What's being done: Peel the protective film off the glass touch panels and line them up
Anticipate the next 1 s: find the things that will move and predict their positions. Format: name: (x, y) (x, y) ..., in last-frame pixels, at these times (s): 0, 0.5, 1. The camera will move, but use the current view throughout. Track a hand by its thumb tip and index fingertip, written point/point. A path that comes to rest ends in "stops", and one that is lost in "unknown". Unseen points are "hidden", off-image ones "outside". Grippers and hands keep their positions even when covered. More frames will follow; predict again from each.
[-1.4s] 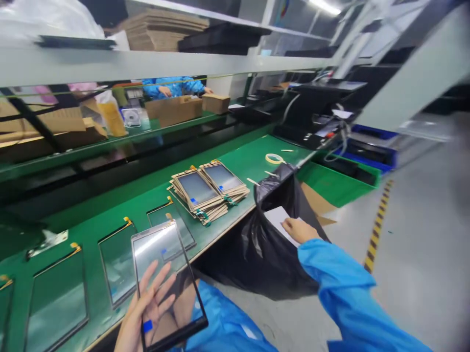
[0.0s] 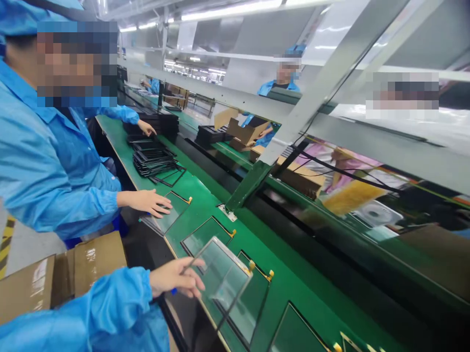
clear black-framed glass touch panel: (219, 276) (189, 212) (194, 205)
left hand: (201, 282)/(206, 264) (190, 198)/(190, 198) (203, 193)/(202, 189)

